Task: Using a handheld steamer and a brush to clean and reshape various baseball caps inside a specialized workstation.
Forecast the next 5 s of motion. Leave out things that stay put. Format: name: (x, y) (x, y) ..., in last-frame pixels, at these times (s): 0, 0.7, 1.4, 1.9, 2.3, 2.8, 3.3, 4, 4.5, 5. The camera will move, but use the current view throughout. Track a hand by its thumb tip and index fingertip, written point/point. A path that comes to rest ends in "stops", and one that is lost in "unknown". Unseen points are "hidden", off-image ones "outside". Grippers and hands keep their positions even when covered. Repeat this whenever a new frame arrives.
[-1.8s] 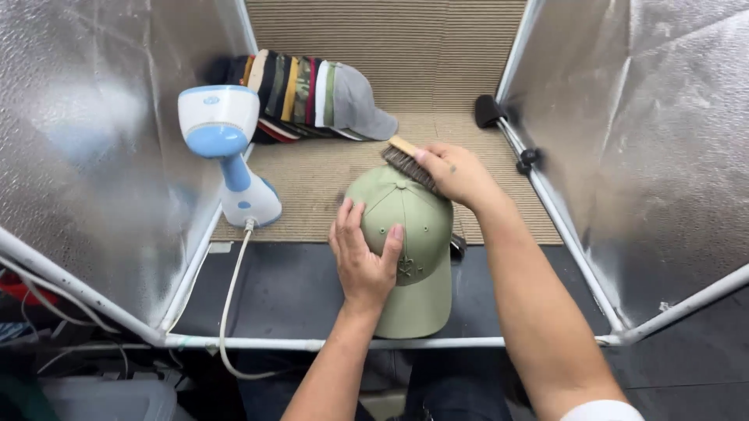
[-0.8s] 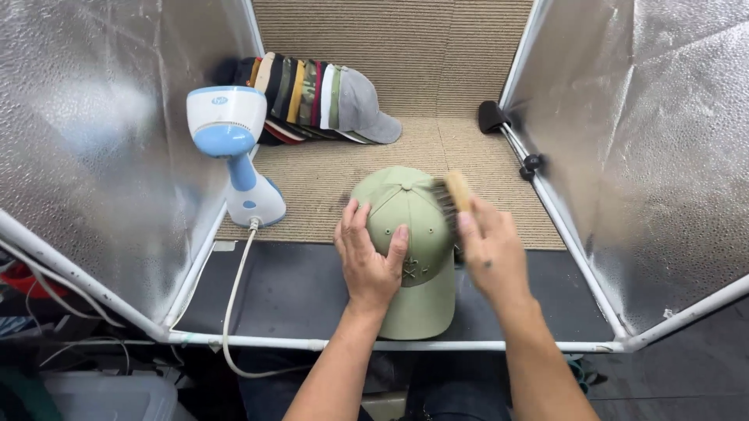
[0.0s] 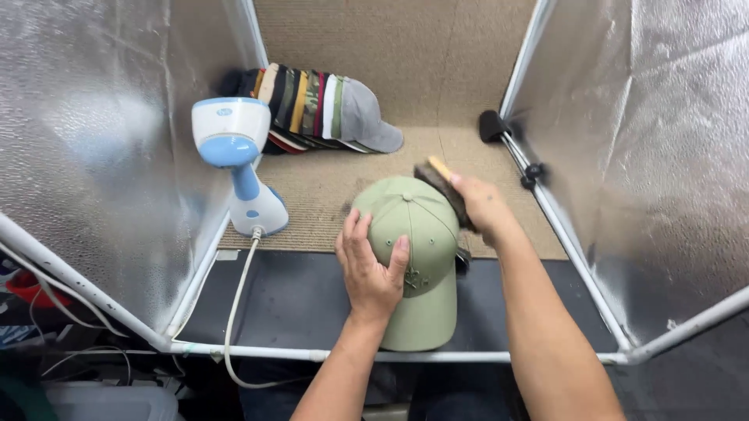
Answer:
wooden bristle brush: (445, 187) (409, 149) (443, 184) (377, 156) (446, 191) (344, 209) (357, 194) (337, 217) (341, 235) (335, 247)
left hand: (406, 241)/(370, 217) (446, 163)/(411, 129) (440, 193)/(447, 182) (384, 154)/(382, 148) (445, 197)/(445, 190) (358, 192)/(355, 193) (376, 180)/(375, 181) (339, 207)/(334, 210) (335, 232)/(337, 233) (331, 247)/(327, 248)
right hand: (452, 179)/(452, 192) (403, 193)/(421, 177) (392, 251)/(399, 222) (395, 250)/(400, 220) (394, 251)/(398, 222) (396, 248)/(400, 219) (396, 250)/(401, 221) (394, 233)/(420, 204) (398, 226)/(417, 195) (399, 227)/(416, 195)

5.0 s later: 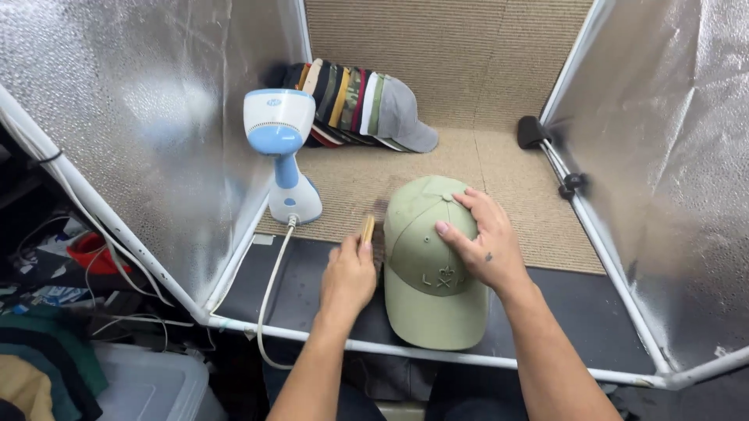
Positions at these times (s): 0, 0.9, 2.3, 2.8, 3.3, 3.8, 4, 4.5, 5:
wooden bristle brush: (369, 242) (392, 180) (371, 249) (372, 214) (380, 207) (368, 234) (380, 218) (415, 178) (401, 194)
left hand: (366, 241)/(360, 242) (396, 178)/(385, 176) (371, 243)/(371, 249) (370, 219)/(359, 214) (376, 211)/(366, 202) (365, 224)/(358, 232) (372, 220)/(370, 216) (411, 185)/(402, 179) (404, 207)/(388, 192)
right hand: (437, 227)/(454, 198) (437, 228)/(454, 196) (436, 230)/(454, 196) (436, 231)/(454, 198) (436, 229)/(456, 198) (437, 227)/(464, 201) (438, 230)/(464, 202) (437, 233)/(468, 202) (437, 219)/(464, 160)

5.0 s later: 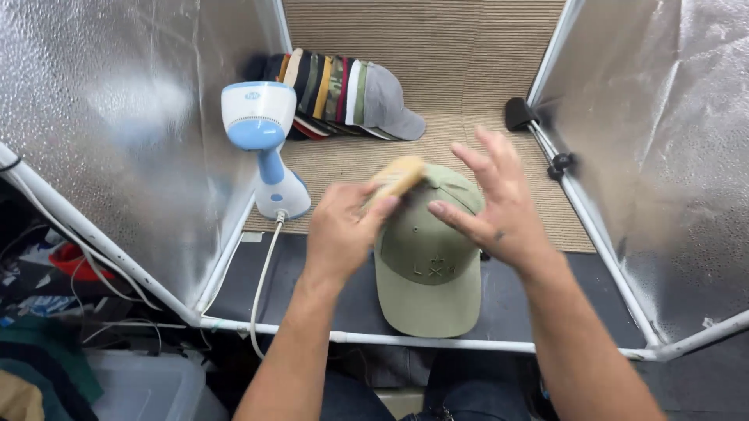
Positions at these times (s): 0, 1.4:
wooden bristle brush: (392, 185) (498, 199)
left hand: (396, 198)/(378, 183) (475, 236)/(462, 214)
right hand: (429, 208)/(454, 146) (466, 190)/(480, 200)

